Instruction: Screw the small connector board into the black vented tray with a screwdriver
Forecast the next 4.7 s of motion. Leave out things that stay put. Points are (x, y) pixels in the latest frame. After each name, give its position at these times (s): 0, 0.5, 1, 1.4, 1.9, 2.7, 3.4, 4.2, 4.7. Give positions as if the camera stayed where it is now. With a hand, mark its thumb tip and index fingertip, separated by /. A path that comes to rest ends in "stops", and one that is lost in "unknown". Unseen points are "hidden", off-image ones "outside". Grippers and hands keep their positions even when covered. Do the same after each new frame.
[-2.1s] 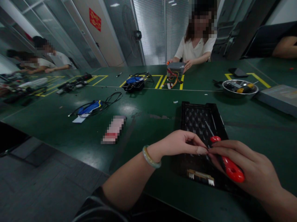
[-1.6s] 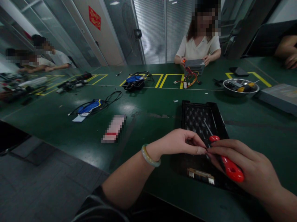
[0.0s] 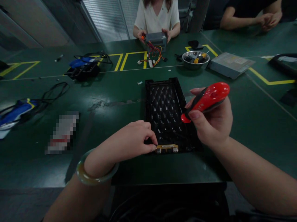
red and black screwdriver: (200, 106) (198, 108) (198, 107) (221, 103) (189, 121) (190, 122) (192, 131) (187, 118) (187, 118)
right hand: (188, 113)/(197, 94) (183, 117)/(192, 96) (181, 119)/(191, 95) (214, 112)/(213, 95) (178, 135)/(181, 116) (187, 126)/(186, 113) (175, 158)/(185, 124) (180, 128)/(180, 108) (179, 129)/(182, 110)

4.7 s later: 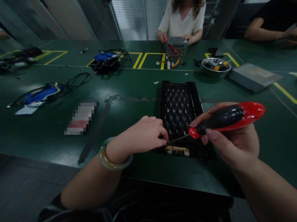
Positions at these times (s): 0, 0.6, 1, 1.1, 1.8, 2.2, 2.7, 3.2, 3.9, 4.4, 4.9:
red and black screwdriver: (216, 122) (214, 126) (212, 130) (211, 130) (212, 128) (215, 129) (222, 130) (214, 131) (214, 127) (217, 128) (236, 116)
right hand: (204, 132)/(211, 113) (203, 136)/(209, 115) (199, 142)/(205, 119) (198, 141)/(204, 120) (197, 140)/(204, 119) (196, 143)/(209, 120) (203, 143)/(215, 121) (197, 145)/(207, 122) (198, 140)/(205, 123) (205, 137)/(206, 120) (234, 117)/(233, 106)

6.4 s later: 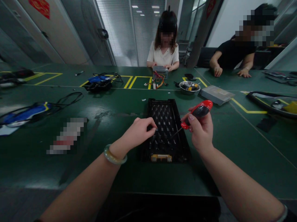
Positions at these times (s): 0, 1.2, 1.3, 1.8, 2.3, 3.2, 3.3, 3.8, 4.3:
red and black screwdriver: (194, 117) (196, 115) (197, 115) (181, 128) (181, 131) (181, 131) (182, 130) (187, 121) (186, 122)
left hand: (156, 128)/(156, 129) (163, 137)/(168, 135) (162, 134)/(166, 132) (162, 130)/(169, 121) (163, 134)/(173, 124) (164, 135)/(169, 130) (164, 134)/(168, 130) (168, 151)/(172, 150) (171, 152)/(172, 152)
right hand: (189, 115)/(191, 111) (191, 112)/(194, 111) (193, 111)/(197, 112) (171, 130)/(170, 126) (170, 135)/(170, 132) (168, 136)/(168, 132) (169, 135)/(169, 132) (175, 123)/(175, 122) (175, 124)/(175, 123)

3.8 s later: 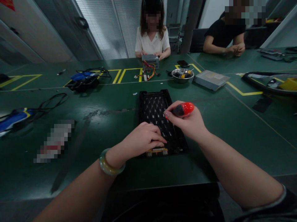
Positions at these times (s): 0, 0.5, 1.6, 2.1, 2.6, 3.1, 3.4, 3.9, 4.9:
red and black screwdriver: (178, 111) (178, 112) (178, 113) (190, 110) (190, 119) (190, 119) (190, 121) (186, 120) (203, 102)
left hand: (162, 144)/(167, 143) (166, 145)/(168, 145) (164, 147)/(165, 146) (161, 149)/(165, 149) (160, 149)/(164, 148) (160, 148)/(166, 149) (160, 148)/(166, 149) (160, 148)/(166, 150) (158, 146)/(165, 146)
right hand: (165, 114)/(166, 113) (166, 115)/(166, 115) (165, 116)/(166, 115) (175, 108)/(177, 112) (175, 117)/(179, 124) (172, 127)/(179, 126) (182, 130)/(180, 121) (171, 135)/(180, 115) (200, 99)/(200, 93)

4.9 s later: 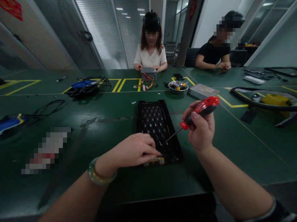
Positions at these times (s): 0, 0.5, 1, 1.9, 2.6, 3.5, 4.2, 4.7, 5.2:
red and black screwdriver: (195, 116) (179, 119) (183, 118) (168, 132) (165, 138) (166, 139) (179, 123) (183, 118) (186, 118)
left hand: (155, 156)/(161, 155) (142, 124)/(142, 121) (145, 116)/(145, 118) (156, 128)/(156, 124) (156, 137)/(156, 133) (155, 137)/(154, 135) (160, 143)/(161, 141) (162, 154)/(164, 151) (165, 157)/(168, 155)
right hand: (192, 113)/(192, 108) (169, 118)/(178, 115) (174, 115)/(180, 115) (161, 134)/(158, 127) (162, 136)/(157, 133) (160, 137)/(158, 134) (165, 134)/(169, 121) (171, 118)/(176, 114) (174, 117)/(178, 115)

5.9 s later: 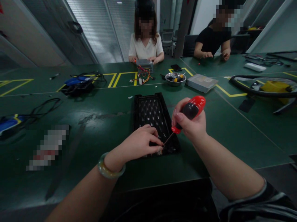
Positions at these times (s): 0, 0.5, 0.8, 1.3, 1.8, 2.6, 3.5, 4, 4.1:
red and black screwdriver: (185, 117) (177, 115) (174, 117) (173, 115) (172, 115) (174, 113) (183, 105) stops
white power bank: hidden hidden hidden (78, 133) (78, 133) (78, 133) (85, 133) (52, 130) (36, 134)
left hand: (163, 149)/(164, 147) (163, 149)/(164, 147) (163, 149)/(163, 147) (162, 149)/(162, 147) (163, 151)/(163, 146) (163, 151)/(161, 146) (100, 133)/(86, 121) (47, 126)/(68, 121) (25, 130)/(54, 122)
right hand: (173, 115)/(176, 114) (174, 121)/(171, 107) (167, 127)/(168, 109) (173, 119)/(166, 108) (167, 121)/(167, 107) (169, 115)/(171, 104) (179, 101)/(181, 97) stops

